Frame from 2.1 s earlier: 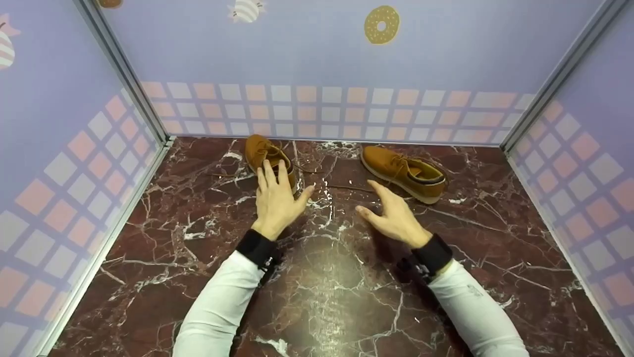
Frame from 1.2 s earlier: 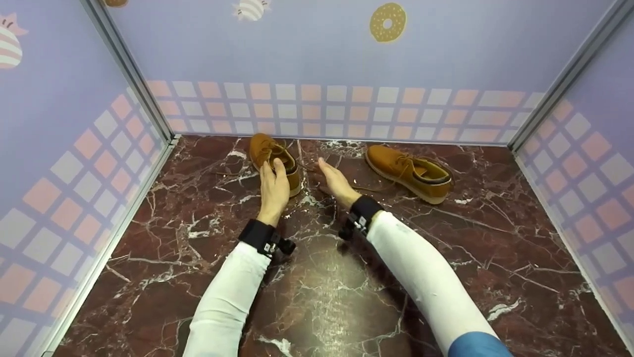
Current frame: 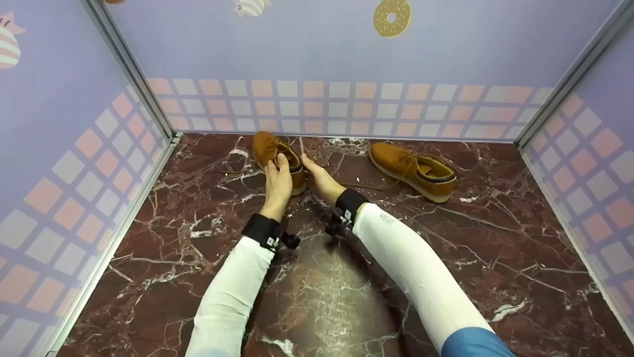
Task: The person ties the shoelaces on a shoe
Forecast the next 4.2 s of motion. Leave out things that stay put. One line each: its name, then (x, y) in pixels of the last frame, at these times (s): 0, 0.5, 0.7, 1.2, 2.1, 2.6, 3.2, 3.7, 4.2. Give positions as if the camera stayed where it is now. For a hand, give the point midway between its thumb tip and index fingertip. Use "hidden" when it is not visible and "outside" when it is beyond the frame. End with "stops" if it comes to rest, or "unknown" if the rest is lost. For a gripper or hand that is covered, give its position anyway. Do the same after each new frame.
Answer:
tan leather shoe: (278, 160) (281, 161) (282, 162) (284, 165) (297, 172) (310, 178) (329, 186) (341, 196) (348, 206)
brown shoelace: (274, 149) (277, 150) (278, 151) (282, 155) (296, 161) (309, 166) (330, 174) (342, 184) (351, 194)
left hand: (271, 153) (275, 154) (279, 155) (284, 160) (296, 168) (308, 175) (326, 185) (337, 196) (343, 208)
right hand: (293, 154) (296, 156) (299, 158) (300, 164) (314, 173) (328, 179) (346, 191) (354, 204) (360, 215)

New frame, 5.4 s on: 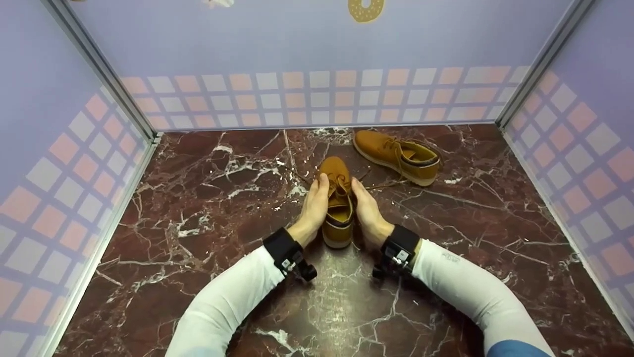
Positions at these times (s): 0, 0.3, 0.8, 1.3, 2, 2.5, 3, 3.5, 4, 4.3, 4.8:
tan leather shoe: (337, 201) (338, 208) (335, 225) stops
brown shoelace: (338, 186) (340, 193) (338, 210) stops
left hand: (318, 171) (319, 179) (317, 198) (311, 200) (319, 208) (316, 192) (313, 179) (309, 167) (294, 155) (295, 153) (316, 156)
right hand: (350, 176) (350, 180) (352, 196) (356, 203) (343, 208) (351, 196) (358, 180) (364, 167) (377, 153) (375, 153) (366, 156)

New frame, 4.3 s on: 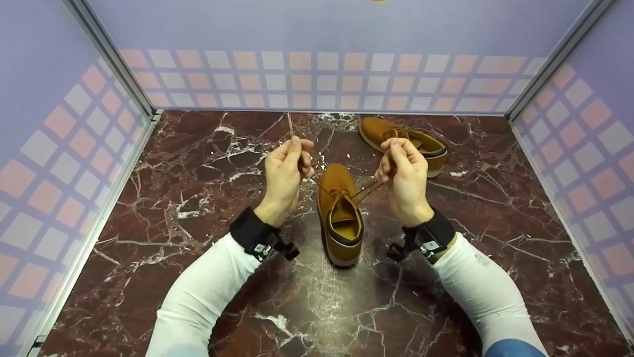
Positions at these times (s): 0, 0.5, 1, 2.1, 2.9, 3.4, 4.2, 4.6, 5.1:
brown shoelace: (341, 196) (343, 197) (347, 196) (364, 190) (354, 190) (354, 188) (348, 189) stops
left hand: (302, 138) (322, 142) (353, 168) (359, 187) (352, 177) (352, 175) (350, 171) stops
right hand: (385, 141) (375, 144) (370, 142) (337, 149) (358, 183) (362, 180) (354, 184) (347, 190) (350, 188)

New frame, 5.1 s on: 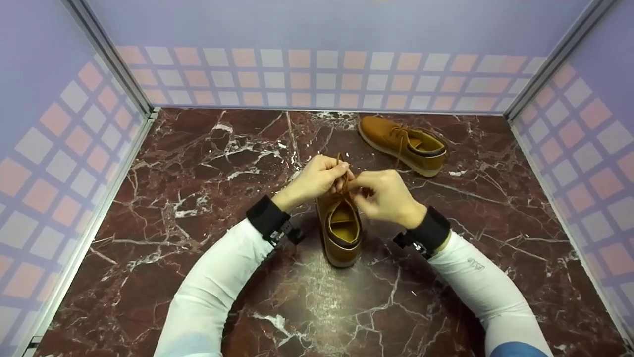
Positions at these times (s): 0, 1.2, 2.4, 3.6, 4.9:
left hand: (347, 170) (351, 169) (279, 145) (268, 155) (320, 202)
right hand: (349, 187) (353, 161) (405, 133) (383, 163) (355, 200)

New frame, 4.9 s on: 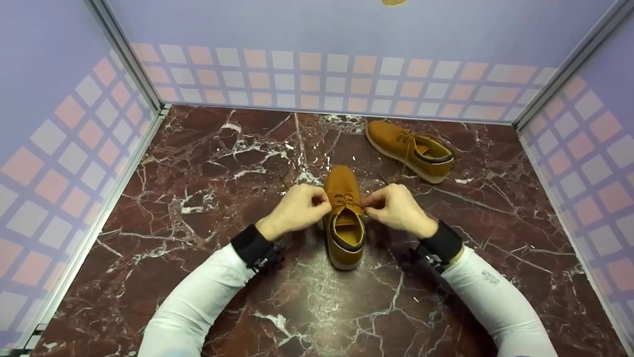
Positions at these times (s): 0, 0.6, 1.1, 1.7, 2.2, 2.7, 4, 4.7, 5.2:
left hand: (325, 204) (329, 199) (334, 195) (337, 191) (342, 187) stops
right hand: (360, 204) (361, 207) (361, 208) (360, 207) (360, 208) (364, 207) (351, 168) (308, 161) (316, 172)

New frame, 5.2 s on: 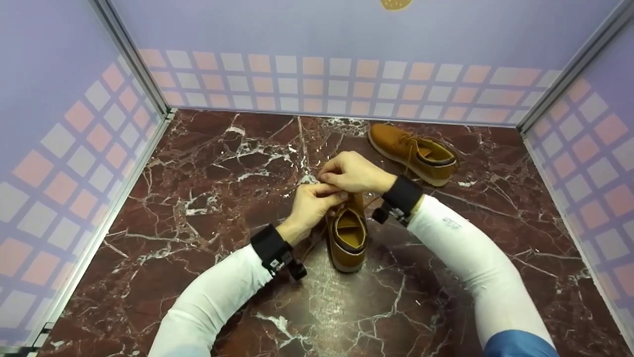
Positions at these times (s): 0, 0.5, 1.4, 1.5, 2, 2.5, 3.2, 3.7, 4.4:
brown shoelace: (350, 200) (349, 199) (340, 196) (339, 196) (339, 196) (336, 195) (350, 197) stops
left hand: (343, 188) (343, 189) (313, 198) (305, 204) (302, 206) (322, 179) (356, 210) (376, 223) (340, 193)
right hand: (318, 175) (340, 186) (340, 185) (339, 185) (338, 187) (336, 187) (342, 184) stops

